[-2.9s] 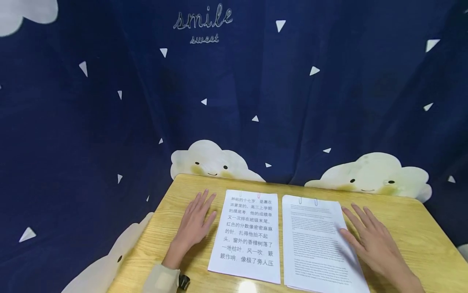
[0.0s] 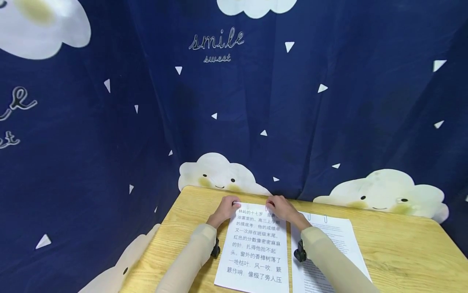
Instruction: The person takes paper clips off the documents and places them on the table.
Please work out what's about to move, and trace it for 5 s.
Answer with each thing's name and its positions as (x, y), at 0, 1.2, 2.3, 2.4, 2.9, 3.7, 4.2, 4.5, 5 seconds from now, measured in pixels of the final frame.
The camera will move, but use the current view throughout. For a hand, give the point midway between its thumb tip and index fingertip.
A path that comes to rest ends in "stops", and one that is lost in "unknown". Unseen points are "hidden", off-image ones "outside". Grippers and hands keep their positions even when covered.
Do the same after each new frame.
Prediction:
red paper clip: (267, 207) (266, 207) (266, 205) (266, 205) (267, 204) (267, 202) (272, 201) (278, 201) (310, 204)
right hand: (268, 205) (269, 203) (268, 200) (268, 200) (268, 200) (268, 199) (274, 198) (280, 200) (311, 202)

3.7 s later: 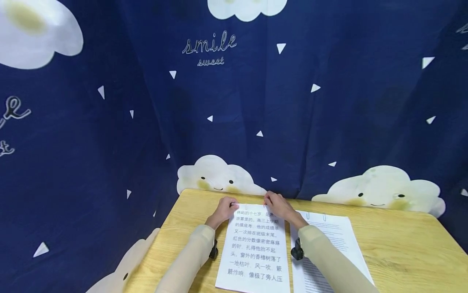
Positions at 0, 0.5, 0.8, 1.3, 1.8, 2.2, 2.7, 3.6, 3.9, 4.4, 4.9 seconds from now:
red paper clip: (265, 203) (270, 201) (276, 201) (307, 203) (360, 223) (367, 228) (368, 226) (369, 228) stops
right hand: (267, 200) (272, 198) (278, 199) (309, 200) (361, 221) (369, 225) (370, 223) (352, 210) (310, 207) (273, 206) (257, 207)

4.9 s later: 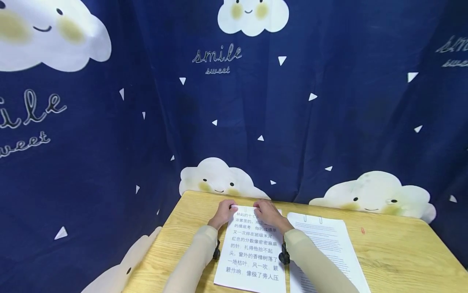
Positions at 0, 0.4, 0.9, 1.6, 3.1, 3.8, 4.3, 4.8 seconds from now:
yellow paper clip: (246, 209) (247, 208) (246, 207) (247, 205) (290, 206) (352, 213) (371, 225) (371, 229)
right hand: (256, 209) (249, 207) (249, 207) (249, 206) (291, 206) (353, 214) (373, 225) (373, 228)

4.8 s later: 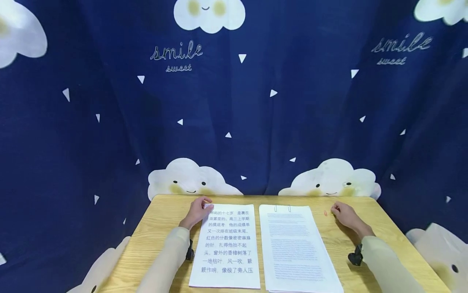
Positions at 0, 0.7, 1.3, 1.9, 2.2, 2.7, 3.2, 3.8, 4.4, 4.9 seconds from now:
left hand: (214, 204) (216, 201) (256, 201) (268, 207) stops
right hand: (334, 210) (334, 210) (332, 211) (333, 210) (324, 203) (290, 201) (276, 206) (278, 206) stops

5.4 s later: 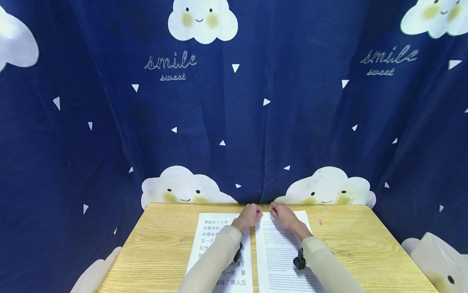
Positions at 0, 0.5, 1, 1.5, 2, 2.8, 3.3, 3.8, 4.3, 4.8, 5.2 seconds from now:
green paper clip: (271, 216) (271, 215) (271, 214) (272, 212) (282, 208) (312, 218) (324, 226) (326, 227) (327, 232) stops
right hand: (273, 211) (273, 210) (273, 211) (274, 209) (283, 207) (314, 216) (326, 224) (328, 226) (328, 227) (314, 218) (294, 210)

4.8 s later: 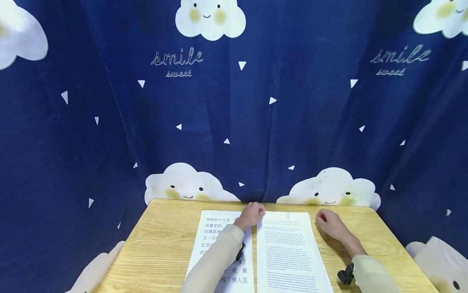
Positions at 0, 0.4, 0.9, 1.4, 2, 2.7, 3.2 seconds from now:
blue paper clip: (287, 216) (287, 216) (288, 215) (288, 215) (289, 212) (303, 210) (329, 227)
right hand: (318, 219) (297, 210) (289, 212) (290, 211) (291, 208) (305, 207) (332, 224)

